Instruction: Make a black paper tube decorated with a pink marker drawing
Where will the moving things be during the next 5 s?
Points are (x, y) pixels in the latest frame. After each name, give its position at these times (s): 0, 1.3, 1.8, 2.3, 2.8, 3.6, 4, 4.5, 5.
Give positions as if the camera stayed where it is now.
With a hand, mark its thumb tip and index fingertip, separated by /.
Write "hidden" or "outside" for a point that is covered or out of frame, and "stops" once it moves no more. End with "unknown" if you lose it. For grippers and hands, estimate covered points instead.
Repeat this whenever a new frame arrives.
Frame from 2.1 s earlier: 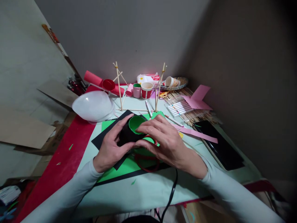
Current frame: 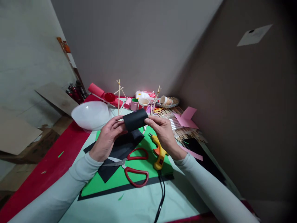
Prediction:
black paper with pink drawing: (135, 120) (139, 107) (142, 114) (164, 112) (159, 116) (146, 133) (145, 128) (123, 145) (134, 157)
green paper tube: hidden (140, 117) (138, 121) (133, 109) (132, 109) (137, 114) stops
left hand: (128, 123)/(125, 116) (138, 113)/(131, 105) (141, 130)/(142, 120) (135, 112)/(132, 109) (134, 112)/(131, 109) (129, 130)/(132, 127) (121, 130)/(120, 124) (128, 137)/(127, 131) (132, 148)/(142, 149)
right hand: (144, 119)/(143, 117) (148, 121)/(146, 121) (146, 123)/(145, 123) (173, 104)/(174, 105) (170, 105)/(170, 105) (166, 122)/(169, 125) (159, 131)/(162, 131) (134, 158)/(136, 155) (142, 154)/(136, 139)

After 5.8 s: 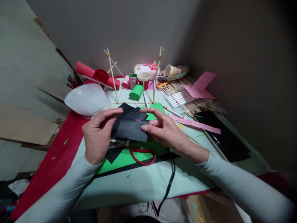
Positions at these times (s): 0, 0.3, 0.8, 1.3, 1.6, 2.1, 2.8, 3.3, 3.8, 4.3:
black paper with pink drawing: (132, 129) (137, 120) (131, 116) (134, 121) (138, 119) (142, 113) (136, 117) (136, 115) (140, 116) (137, 116)
left hand: (118, 116)/(123, 113) (128, 122)/(125, 130) (122, 126)/(130, 126) (130, 134)/(139, 134) (121, 118)/(123, 116) (126, 119)/(133, 121) (135, 122)/(127, 129) (135, 124)/(131, 123) (137, 125)/(139, 122) (133, 124)/(134, 120)
right hand: (140, 127)/(140, 114) (145, 120)/(146, 105) (146, 121)/(145, 108) (143, 130)/(140, 133) (147, 117)/(151, 123) (153, 112)/(154, 116) (147, 119)/(148, 120) (147, 123)/(147, 124) (147, 128)/(142, 130) (163, 101)/(159, 103)

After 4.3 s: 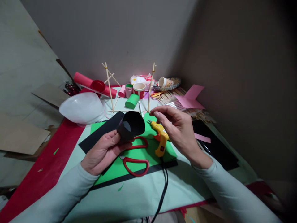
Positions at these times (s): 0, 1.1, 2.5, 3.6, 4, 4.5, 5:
black paper with pink drawing: (131, 126) (127, 130) (131, 133) (126, 131) (127, 128) (125, 127) (127, 129)
left hand: (126, 134)/(128, 130) (124, 134)/(119, 130) (125, 135)/(122, 138) (121, 130)/(113, 129) (117, 135)/(121, 136) (119, 137)/(123, 139) (121, 137)/(126, 139)
right hand: (155, 113)/(151, 114) (137, 137)/(143, 138) (138, 138)/(147, 148) (152, 117)/(149, 123) (144, 130)/(142, 127) (142, 129)/(142, 122) (140, 131)/(143, 120)

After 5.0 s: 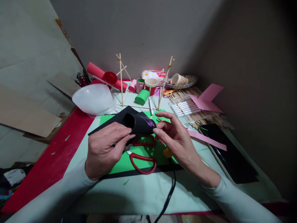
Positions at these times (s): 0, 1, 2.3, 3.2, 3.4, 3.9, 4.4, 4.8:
black paper with pink drawing: (139, 125) (141, 126) (141, 122) (119, 109) (118, 109) (119, 109) (129, 111) (134, 115)
yellow hot glue gun: (168, 149) (168, 149) (168, 149) (169, 132) (170, 133) (184, 137) (164, 131) (162, 139)
left hand: (132, 133)/(137, 135) (130, 131)/(129, 141) (132, 124)/(129, 123) (115, 114)/(116, 114) (114, 114)/(115, 114) (113, 112)/(115, 114) (122, 118)/(125, 119) (127, 122)/(127, 120)
right hand: (153, 129)/(155, 117) (151, 135)/(157, 107) (169, 117)/(165, 113) (172, 141)/(175, 133) (173, 142)/(177, 138) (184, 148)/(178, 143) (156, 145)/(149, 135) (150, 149)/(144, 139)

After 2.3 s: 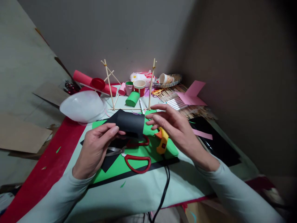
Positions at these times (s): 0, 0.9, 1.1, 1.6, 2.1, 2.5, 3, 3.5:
black paper with pink drawing: (130, 124) (107, 113) (106, 113) (107, 114) (117, 115) (123, 117) stops
yellow hot glue gun: (163, 138) (160, 129) (161, 131) (171, 132) (153, 129) (152, 137) (152, 134) (155, 135)
left hand: (122, 126)/(119, 126) (103, 119)/(105, 119) (102, 119)/(104, 119) (101, 117)/(105, 119) (112, 122)/(115, 122) (116, 125)/(117, 124) (119, 126)/(119, 125) (119, 128)/(118, 126)
right hand: (154, 115)/(152, 113) (164, 138)/(166, 130) (165, 138)/(169, 134) (170, 142)/(168, 138) (147, 143)/(139, 135) (140, 148)/(134, 139) (142, 147)/(132, 142) (142, 148)/(137, 145)

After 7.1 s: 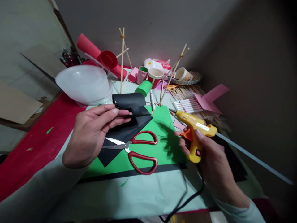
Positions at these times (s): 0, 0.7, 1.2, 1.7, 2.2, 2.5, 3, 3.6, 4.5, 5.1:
black paper with pink drawing: (129, 102) (151, 121) (147, 129) (156, 126) (152, 128) (148, 132) (148, 135) (147, 136) (144, 122) (150, 126)
yellow hot glue gun: (195, 128) (197, 138) (198, 145) stops
left hand: (121, 109)/(123, 110) (141, 129)/(140, 129) (136, 133)/(143, 137) (127, 129)/(128, 114) (141, 122)/(137, 113) (140, 125)/(138, 111) (142, 125)/(141, 113) (142, 126)/(142, 116) (136, 128)/(126, 102) (138, 125)/(133, 105)
right hand: (195, 128)/(181, 133) (164, 147)/(162, 144) (157, 137)/(158, 138) (160, 137)/(163, 138) (158, 141)/(161, 141) (153, 144)/(154, 146) (151, 142)/(155, 145) (149, 142)/(154, 145) (167, 132)/(172, 124) (155, 137)/(160, 128)

